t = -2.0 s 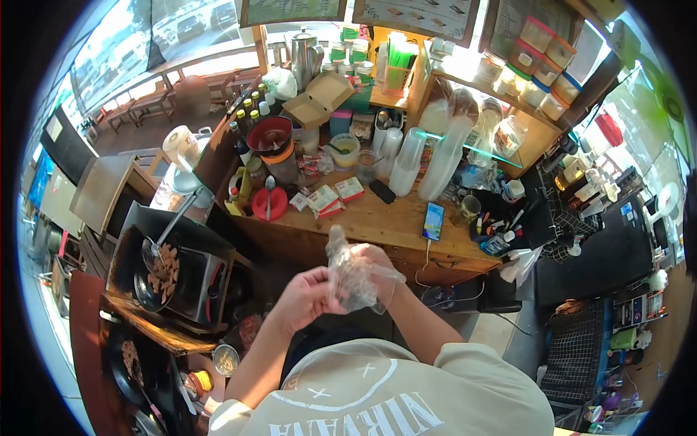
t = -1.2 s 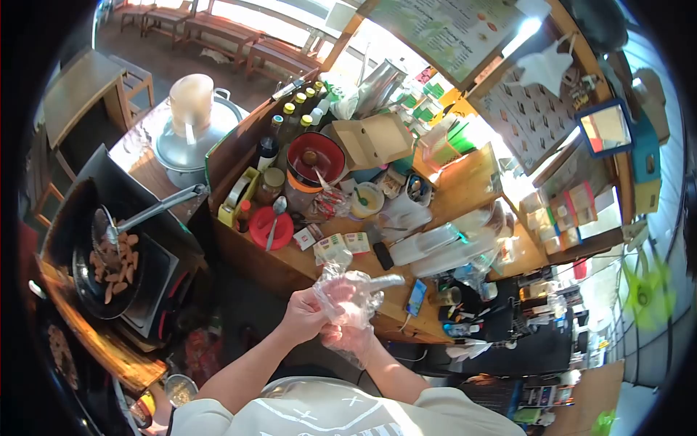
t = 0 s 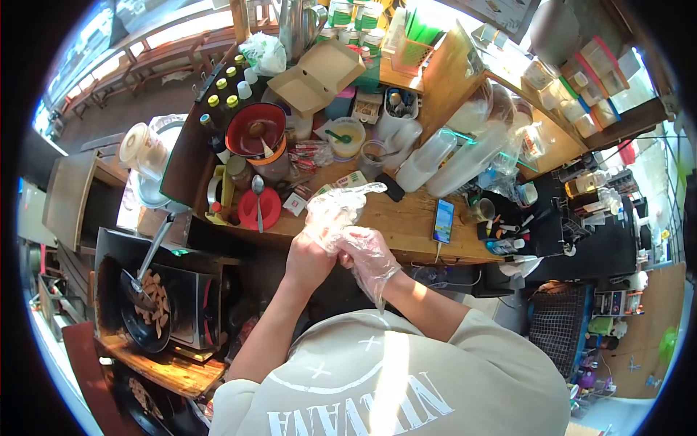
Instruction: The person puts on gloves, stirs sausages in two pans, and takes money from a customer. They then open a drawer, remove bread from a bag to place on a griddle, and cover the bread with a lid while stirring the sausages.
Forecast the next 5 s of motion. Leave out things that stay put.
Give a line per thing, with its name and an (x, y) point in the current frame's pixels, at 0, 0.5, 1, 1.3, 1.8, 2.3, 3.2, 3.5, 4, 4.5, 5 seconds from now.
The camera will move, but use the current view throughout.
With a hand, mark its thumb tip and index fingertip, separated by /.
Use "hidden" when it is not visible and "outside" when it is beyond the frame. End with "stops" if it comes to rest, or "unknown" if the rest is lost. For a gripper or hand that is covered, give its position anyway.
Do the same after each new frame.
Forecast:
metal spatula with pink handle: (159, 423) (159, 423) (159, 423) (159, 423) (159, 423) (159, 423) (159, 423) (159, 423) (159, 423) (148, 426) (149, 435)
batch of sausage pieces: (144, 397) (144, 397) (144, 397) (144, 397) (144, 397) (144, 397) hidden hidden hidden (144, 425) outside
left hand: (341, 242)/(345, 220) (364, 180)/(354, 165) (404, 208)/(392, 168) (329, 233)/(286, 202) outside outside outside outside outside outside outside
right hand: (338, 235)/(339, 240) (389, 229)/(387, 224) (393, 237)/(397, 218) (355, 288)/(354, 286) (293, 427)/(288, 430) (264, 426)/(261, 425) (345, 358)/(343, 355) (350, 355)/(348, 352) (345, 366)/(345, 359) (297, 413)/(296, 402) (252, 419)/(249, 407)

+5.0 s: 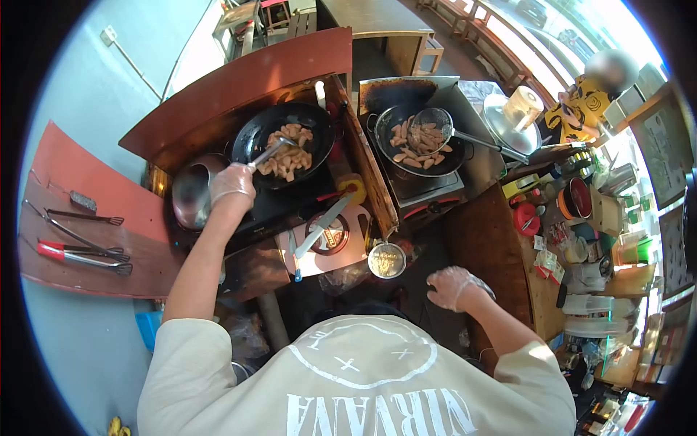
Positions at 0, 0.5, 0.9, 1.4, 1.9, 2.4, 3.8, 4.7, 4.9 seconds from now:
metal spatula with pink handle: (265, 155) (241, 174) (264, 182) (269, 148) (234, 150) (267, 164) (266, 161) (358, 128) (404, 122)
batch of sausage pieces: (285, 153) (305, 140) (305, 140) (289, 143) (287, 147) (301, 145) (301, 149) (294, 144) (294, 144)
left hand: (248, 175)/(246, 174) (213, 195)/(218, 192) (241, 210)/(246, 205) (255, 171)/(256, 169) (217, 179)/(219, 173) (249, 175)/(251, 175) (241, 184)/(245, 175) (335, 157)/(336, 147) (391, 138)/(392, 135)
right hand: (433, 293)/(436, 285) (438, 290)/(442, 284) (457, 291)/(458, 291) (453, 325)/(447, 322) (439, 336)/(435, 332) (425, 345)/(426, 341) (421, 338)/(418, 342) (519, 156)/(518, 146) (519, 158)/(517, 158)

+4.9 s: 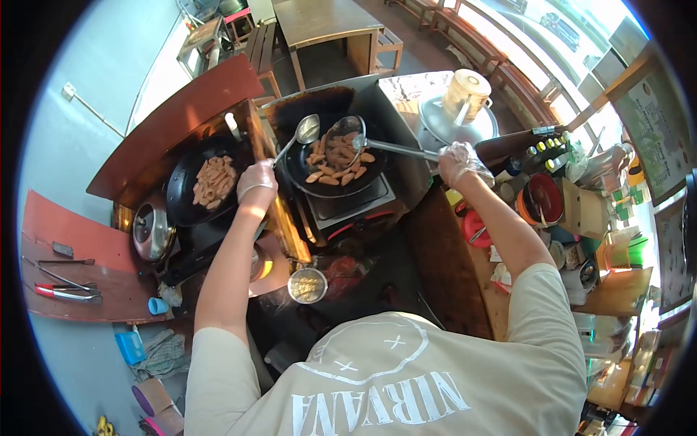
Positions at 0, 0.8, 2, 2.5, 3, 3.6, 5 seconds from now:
metal spatula with pink handle: (288, 147) (291, 164) (290, 171) (298, 193) stops
long-handled mesh skimmer: (383, 146) (390, 145) (387, 159) (349, 174) (331, 188) (318, 190) (320, 191)
banknote: hidden hidden hidden (628, 260) (623, 264) (617, 270) (496, 393)
batch of sausage pieces: (338, 160) (342, 163) (350, 170) stops
left hand: (268, 170)/(273, 165) (272, 175)/(273, 174) (275, 183)/(272, 189) (370, 206)/(376, 217) (355, 231)/(356, 234) (342, 230)/(343, 238) (345, 234)/(347, 244)
right hand: (447, 161)/(447, 160) (430, 193)/(432, 196) (417, 212)/(419, 213) (363, 239)/(372, 229) (481, 292)/(477, 287) (620, 266)/(612, 254) (490, 398)/(489, 395)

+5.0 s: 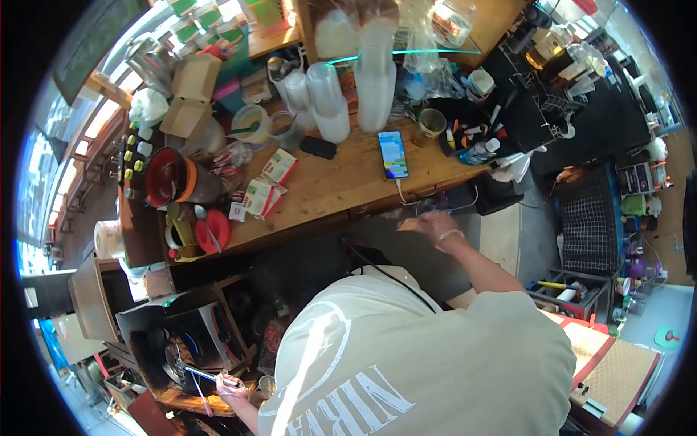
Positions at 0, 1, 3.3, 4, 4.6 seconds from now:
metal spatula with pink handle: (200, 392) (200, 392) (200, 392) (185, 391) (175, 392)
long-handled mesh skimmer: (198, 372) (198, 370) (178, 372) (167, 374) (153, 367)
banknote: (411, 226) (439, 197) hidden hidden hidden
wooden drawer: (405, 205) (423, 206) hidden hidden hidden
left hand: (215, 374)/(222, 374) (215, 372)/(220, 375) (203, 370)/(201, 369) (191, 411)/(192, 411) (188, 420)/(190, 419)
right hand: (423, 223)/(422, 221) (445, 195)/(444, 200) (196, 364)/(217, 366) (188, 377)/(191, 376) (171, 365)/(173, 362)

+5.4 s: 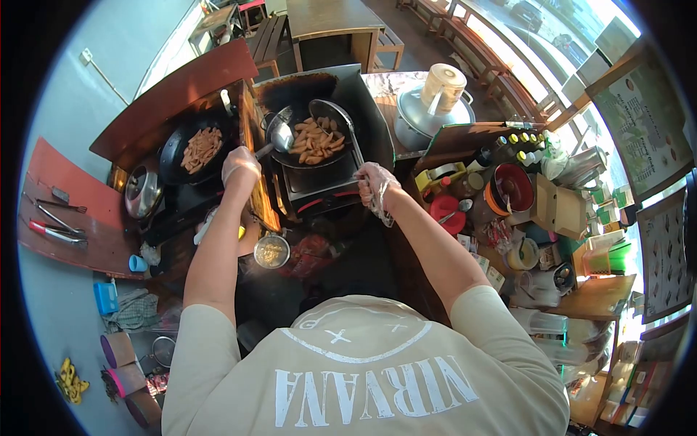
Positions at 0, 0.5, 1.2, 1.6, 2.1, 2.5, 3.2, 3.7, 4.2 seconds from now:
metal spatula with pink handle: (268, 147) (287, 147) (234, 123) (152, 149) (182, 167) (175, 154) (157, 165) (172, 175) (170, 178)
long-handled mesh skimmer: (353, 140) (357, 134) (314, 129) (304, 143) (304, 153) (304, 147) (307, 144) (310, 139) (302, 158)
batch of sausage pieces: (202, 149) (202, 149) (202, 149) (202, 149) (217, 146) (203, 150) stops
left hand: (251, 158)/(246, 161) (269, 164)/(267, 165) (199, 145)/(201, 146) (134, 170)/(136, 172) (159, 180)/(161, 180) (146, 175)/(149, 172) (135, 186)/(136, 188) (145, 188)/(141, 187) (206, 233)/(202, 223)
right hand: (359, 173)/(368, 178) (363, 166)/(372, 173) (317, 161)/(328, 170) (297, 175)/(299, 183) (295, 182)/(296, 191) (296, 178)/(301, 186) (300, 173)/(301, 181) (299, 170)/(302, 180) (282, 189)/(284, 193)

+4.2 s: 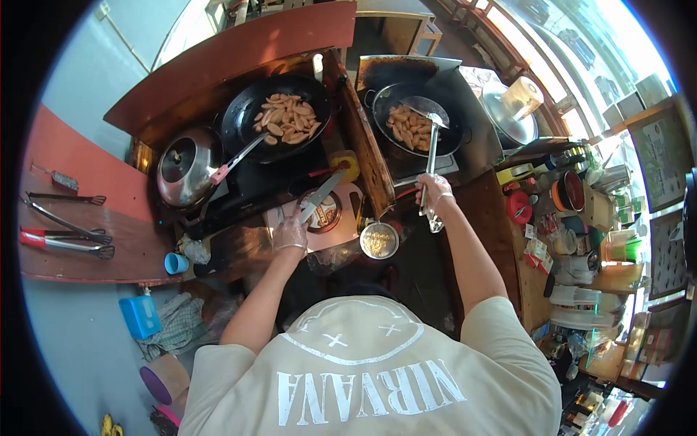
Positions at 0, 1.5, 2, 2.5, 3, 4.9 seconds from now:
long-handled mesh skimmer: (432, 147) (427, 169) stops
long knife with white handle: (318, 198) (244, 256) (244, 256) (244, 256) (244, 256) hidden
yellow tub with brown lid: (321, 211) (321, 211) (311, 225) (456, 305) (501, 298) hidden
wooden cabinet door: hidden (465, 239) (465, 239) (460, 254) (436, 245) (436, 245)
left hand: (309, 223)/(298, 210) (312, 211)/(311, 215) (300, 234)/(292, 223) (440, 323)/(438, 309) (499, 297)/(492, 294) (509, 302)/(512, 297)
right hand: (419, 178)/(422, 182) (458, 283)/(448, 288) (512, 309)/(517, 310) (507, 315)/(513, 310) (511, 307)/(506, 301) (593, 341)/(590, 345)

